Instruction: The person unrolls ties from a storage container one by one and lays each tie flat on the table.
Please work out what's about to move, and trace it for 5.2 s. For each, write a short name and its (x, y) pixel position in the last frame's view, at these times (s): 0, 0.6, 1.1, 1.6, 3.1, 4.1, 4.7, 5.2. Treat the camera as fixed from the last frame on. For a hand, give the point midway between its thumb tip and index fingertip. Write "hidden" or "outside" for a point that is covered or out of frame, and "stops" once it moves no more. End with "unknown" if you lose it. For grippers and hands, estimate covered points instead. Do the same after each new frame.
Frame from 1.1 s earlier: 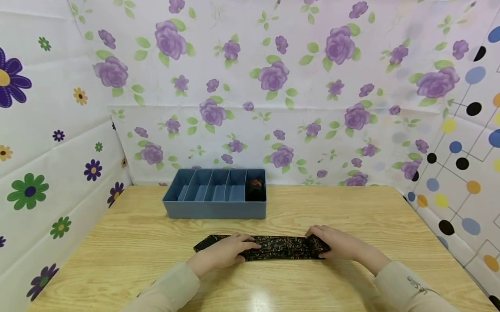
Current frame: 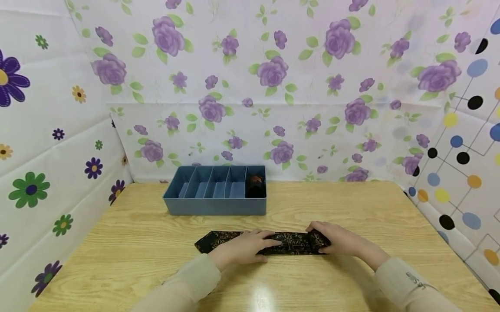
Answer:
left hand: (273, 250) (286, 250) unknown
right hand: (308, 240) (308, 239) (309, 238) (311, 241) (319, 240) (324, 240) (329, 242) (329, 242)

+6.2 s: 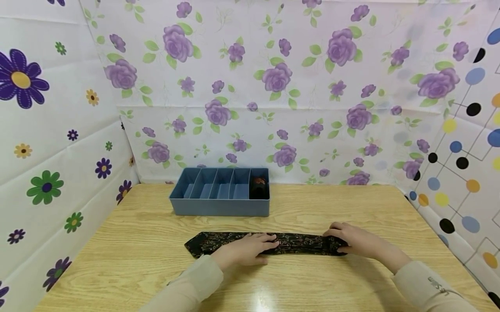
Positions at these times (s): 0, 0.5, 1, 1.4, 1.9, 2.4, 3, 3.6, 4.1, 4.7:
black patterned necktie: (280, 244) (278, 243) (275, 243) (274, 243) (275, 243) (269, 239) (261, 239) stops
left hand: (272, 251) (269, 250) (266, 249) (267, 247) (271, 250) (281, 252) (293, 252) (297, 252) stops

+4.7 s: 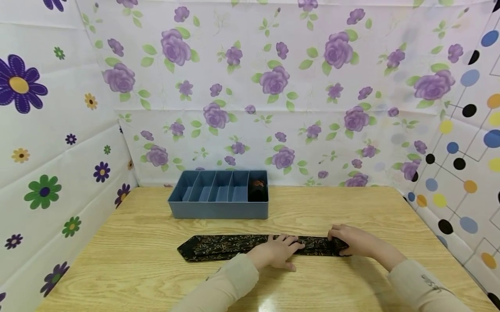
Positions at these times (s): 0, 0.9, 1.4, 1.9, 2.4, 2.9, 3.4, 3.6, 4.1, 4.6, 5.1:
right hand: (328, 246) (334, 246) (336, 247) (339, 247) (342, 248) (342, 248) (344, 246) (346, 247) (349, 246) (350, 247) (344, 248)

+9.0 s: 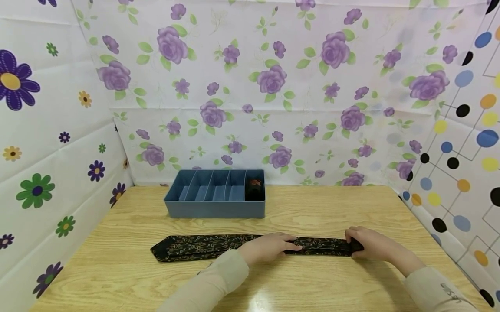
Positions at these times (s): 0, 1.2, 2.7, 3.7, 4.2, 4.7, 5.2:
black patterned necktie: (254, 240) (256, 240) (259, 240) (265, 243) (269, 244) stops
left hand: (290, 250) (289, 250) (293, 252) (306, 253) (316, 254) (332, 257) (331, 253)
right hand: (343, 249) (350, 248) (358, 250) (365, 250) (365, 245) (371, 250) (372, 247)

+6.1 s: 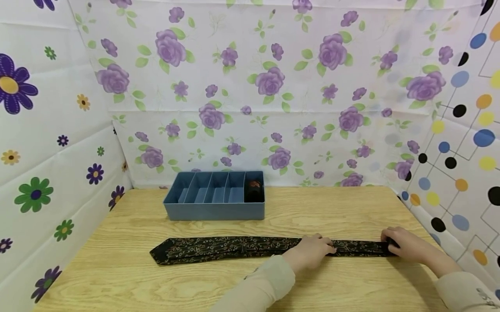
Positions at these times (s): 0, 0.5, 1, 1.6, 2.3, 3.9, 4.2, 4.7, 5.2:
left hand: (324, 251) (323, 251) (321, 250) (316, 251) (314, 250) (319, 258) (319, 256) (314, 252) (302, 248)
right hand: (376, 243) (381, 244) (385, 241) (386, 240) (392, 243) (392, 238) unknown

